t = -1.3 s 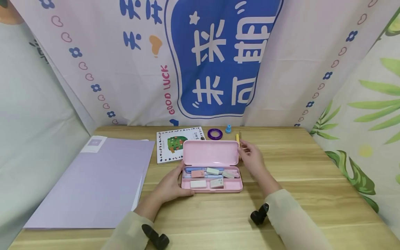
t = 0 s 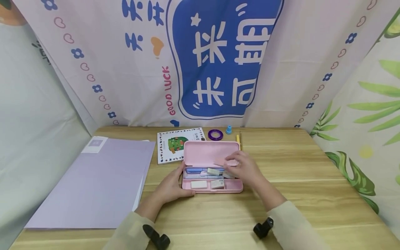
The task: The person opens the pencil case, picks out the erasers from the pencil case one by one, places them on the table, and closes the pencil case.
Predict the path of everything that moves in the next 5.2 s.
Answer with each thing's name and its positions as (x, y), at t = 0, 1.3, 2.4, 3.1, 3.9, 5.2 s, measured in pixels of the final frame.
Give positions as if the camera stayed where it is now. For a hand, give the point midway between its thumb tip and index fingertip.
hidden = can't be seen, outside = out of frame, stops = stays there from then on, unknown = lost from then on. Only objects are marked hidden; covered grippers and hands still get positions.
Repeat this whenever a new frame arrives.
salmon pink eraser: (231, 162) (259, 164) (268, 163) stops
pale green eraser: (214, 172) (214, 172) (220, 166) (275, 158) hidden (277, 162)
light pink eraser: (232, 173) (232, 173) (232, 173) (232, 173) (232, 173) (247, 162)
right hand: (219, 164) (247, 160) (216, 167) (267, 157) (255, 157) (241, 163)

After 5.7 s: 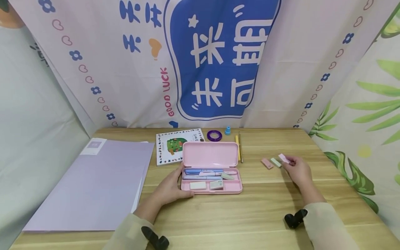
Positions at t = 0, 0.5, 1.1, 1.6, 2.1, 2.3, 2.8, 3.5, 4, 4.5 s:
pale green eraser: (227, 176) (227, 176) (227, 176) (227, 176) (227, 176) (227, 173) (266, 170) (276, 174) (279, 176) (279, 176)
right hand: (278, 160) (280, 159) (230, 172) (223, 177) (222, 177) (222, 174) (260, 170) (271, 170) (228, 176) (213, 182)

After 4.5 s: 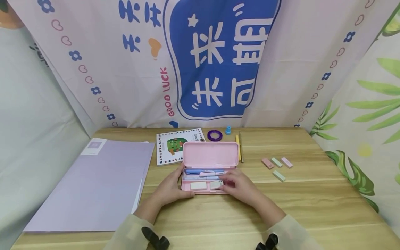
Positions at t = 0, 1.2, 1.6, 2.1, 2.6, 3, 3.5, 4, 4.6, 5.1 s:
whitish eraser with printed sleeve: (216, 185) (258, 168) (287, 171) (288, 174) stops
right hand: (214, 182) (255, 169) (283, 171) (285, 171) (241, 171) (207, 180) (199, 185) stops

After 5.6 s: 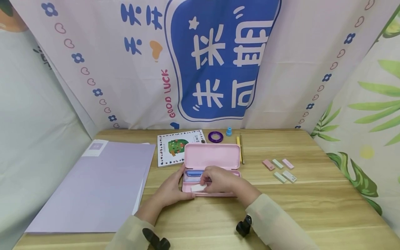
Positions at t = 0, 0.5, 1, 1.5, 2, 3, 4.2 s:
plain white eraser: (199, 188) (198, 188) (198, 188) (197, 187) (220, 169) (300, 174) (302, 176)
right hand: (198, 188) (195, 188) (193, 188) (193, 188) (214, 171) (293, 173) (232, 146)

